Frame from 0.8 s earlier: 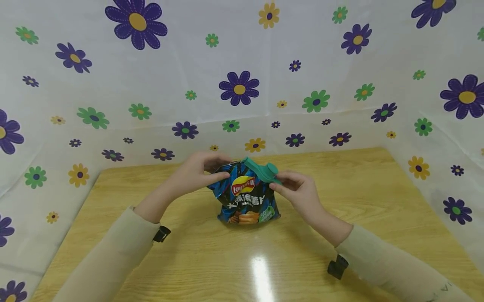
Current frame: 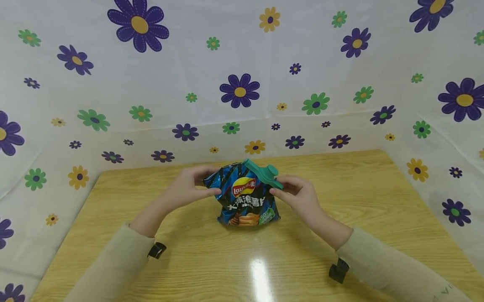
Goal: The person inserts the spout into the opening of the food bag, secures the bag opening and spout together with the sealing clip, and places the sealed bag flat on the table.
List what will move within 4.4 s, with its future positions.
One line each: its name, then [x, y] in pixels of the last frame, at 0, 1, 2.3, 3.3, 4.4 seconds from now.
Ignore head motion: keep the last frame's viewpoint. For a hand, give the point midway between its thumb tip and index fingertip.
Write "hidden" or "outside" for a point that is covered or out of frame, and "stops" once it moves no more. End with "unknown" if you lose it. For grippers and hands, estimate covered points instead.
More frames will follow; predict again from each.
left hand: [215, 179] [219, 195] [220, 196] [226, 191] [225, 191]

